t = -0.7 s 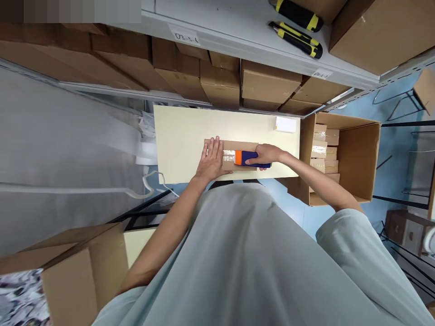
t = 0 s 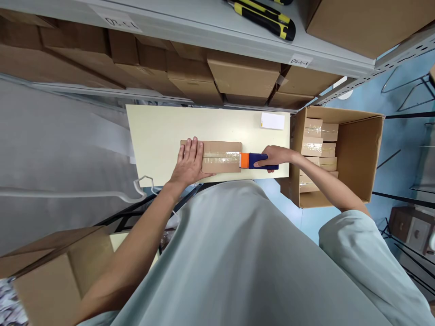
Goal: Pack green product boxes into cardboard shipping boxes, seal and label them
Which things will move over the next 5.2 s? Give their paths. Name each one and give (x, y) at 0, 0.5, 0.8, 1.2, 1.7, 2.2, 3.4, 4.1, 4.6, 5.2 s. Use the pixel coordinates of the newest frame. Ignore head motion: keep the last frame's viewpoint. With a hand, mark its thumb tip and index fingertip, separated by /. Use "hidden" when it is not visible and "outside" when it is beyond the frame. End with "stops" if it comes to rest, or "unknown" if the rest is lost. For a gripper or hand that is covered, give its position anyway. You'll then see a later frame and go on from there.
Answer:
small brown cardboard shipping box: (212, 157) (214, 156) (215, 156) (216, 156) (208, 160) (195, 169) (210, 159) (213, 161) (210, 159) (210, 159)
orange and blue tape dispenser: (256, 161) (261, 162) (269, 159) (256, 158) (259, 141) outside outside stops
right hand: (251, 170)/(267, 169) (258, 170)/(272, 170) (264, 167)/(279, 168) (255, 163)/(262, 163) (257, 149)/(266, 143) (173, 9)/outside (233, 158)/(241, 145) (234, 154)/(248, 143) (233, 152)/(249, 141) (226, 166)/(229, 151)

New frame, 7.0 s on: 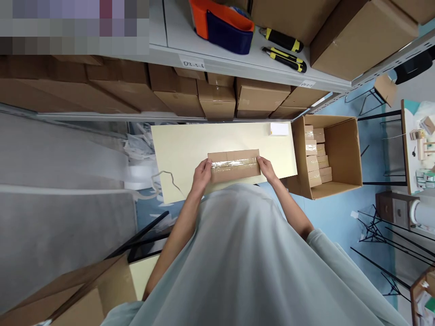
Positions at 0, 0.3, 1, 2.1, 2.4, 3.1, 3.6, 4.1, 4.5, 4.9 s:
small brown cardboard shipping box: (234, 166) (233, 153) (233, 158) (236, 153) stops
white shipping label: hidden hidden hidden (276, 129) (285, 123) (292, 131) (307, 137) (270, 143) (240, 169) (230, 174)
left hand: (210, 159)/(214, 160) (205, 154)/(209, 159) (227, 158)/(212, 153) (275, 140)/(271, 131) (278, 137)/(278, 127) (278, 140)/(281, 130) (284, 139)/(281, 130) (276, 144)/(268, 151) (239, 165)/(235, 165) (214, 167)/(212, 169)

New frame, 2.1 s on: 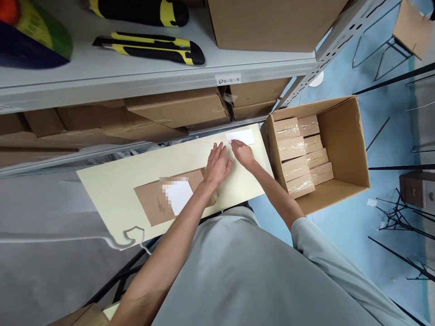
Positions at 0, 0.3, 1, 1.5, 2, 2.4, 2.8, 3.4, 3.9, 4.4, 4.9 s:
white shipping label: (241, 138) (247, 131) (262, 136) (280, 145) (202, 184) (145, 246) (92, 288) (51, 319) (81, 300) (108, 284) (105, 272)
left hand: (233, 159)/(229, 146) (240, 152)/(239, 137) (246, 152)/(250, 136) (254, 149)/(251, 136) (194, 198)/(202, 194) (119, 258)/(139, 238) (34, 301)/(70, 277) outside/(7, 317) (9, 323)/(33, 311) (46, 305)/(64, 296) (75, 301)/(93, 288)
right hand: (233, 146)/(228, 144) (252, 128)/(255, 125) (273, 137)/(270, 142) (286, 148)/(280, 152) (209, 201)/(209, 198) (146, 238)/(150, 231) (62, 300)/(121, 263) outside/(101, 279) (63, 303)/(122, 265) (87, 288)/(140, 254) (81, 277)/(111, 251)

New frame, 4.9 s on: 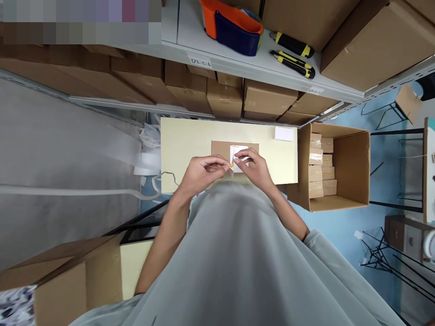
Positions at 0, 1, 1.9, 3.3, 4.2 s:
white shipping label: (238, 164) (176, 147) (147, 146) (239, 168) (239, 160)
white label backing paper: hidden (166, 151) (45, 113) hidden hidden
left hand: (233, 168)/(229, 171) (149, 154)/(150, 157) (94, 111)/(73, 101) (235, 168)/(234, 165) (230, 161)/(230, 164)
right hand: (231, 160)/(232, 159) (206, 152)/(213, 158) (174, 147)/(186, 155) (248, 178)/(247, 182) (246, 161)/(247, 165)

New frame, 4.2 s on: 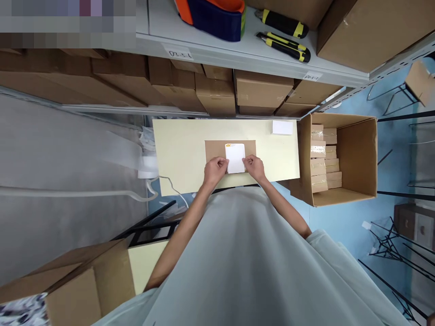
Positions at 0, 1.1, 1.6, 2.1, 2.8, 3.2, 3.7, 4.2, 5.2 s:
small brown cardboard shipping box: (230, 157) (230, 157) (230, 157) (230, 157) (227, 153) (213, 148) stops
orange and blue tape dispenser: (212, 16) (212, 16) (212, 16) (212, 16) (212, 16) (212, 16) (210, 9) (207, 18) (240, 159)
white shipping label: (235, 158) (236, 158) (235, 157) (234, 155) (232, 153) (217, 148) stops
left hand: (227, 161)/(227, 163) (229, 164)/(223, 152) (231, 168)/(231, 153) (235, 162)/(234, 146) (209, 157)/(208, 154) (196, 152)/(194, 150) (208, 34)/outside (207, 53)/(199, 20) (225, 154)/(222, 144)
right hand: (243, 159)/(244, 163) (243, 162)/(244, 157) (243, 165)/(240, 153) (238, 159)/(236, 147) (248, 158)/(247, 151) (237, 152)/(234, 144) (219, 19)/outside (212, 31)/(214, 11) (241, 169)/(242, 166)

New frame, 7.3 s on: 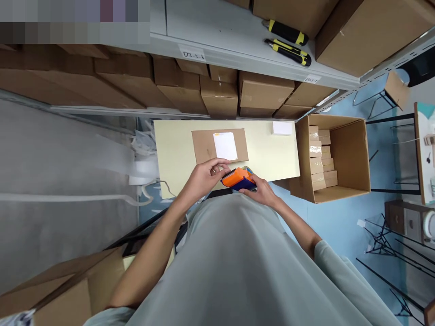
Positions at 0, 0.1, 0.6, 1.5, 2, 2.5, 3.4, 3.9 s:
small brown cardboard shipping box: (220, 147) (220, 147) (220, 147) (220, 147) (215, 141) (217, 139) (233, 137) (238, 140)
orange and blue tape dispenser: (239, 179) (242, 177) (264, 179) (260, 157) (257, 158) (256, 158) (249, 172) (280, 172)
white shipping label: (225, 146) (225, 146) (225, 146) (225, 146) (221, 142) (222, 140) (236, 141) (241, 144)
left hand: (231, 168)/(230, 164) (231, 168)/(231, 160) (225, 177)/(220, 171) (227, 165)/(227, 164) (228, 162)/(212, 161) (228, 148)/(221, 149) (247, 135)/(235, 126) (250, 141)/(242, 132)
right hand: (238, 190)/(244, 184) (241, 188)/(246, 181) (266, 186)/(269, 180) (260, 164)/(263, 158) (257, 164)/(260, 160) (257, 164)/(259, 161) (251, 177)/(252, 175) (279, 178)/(282, 175)

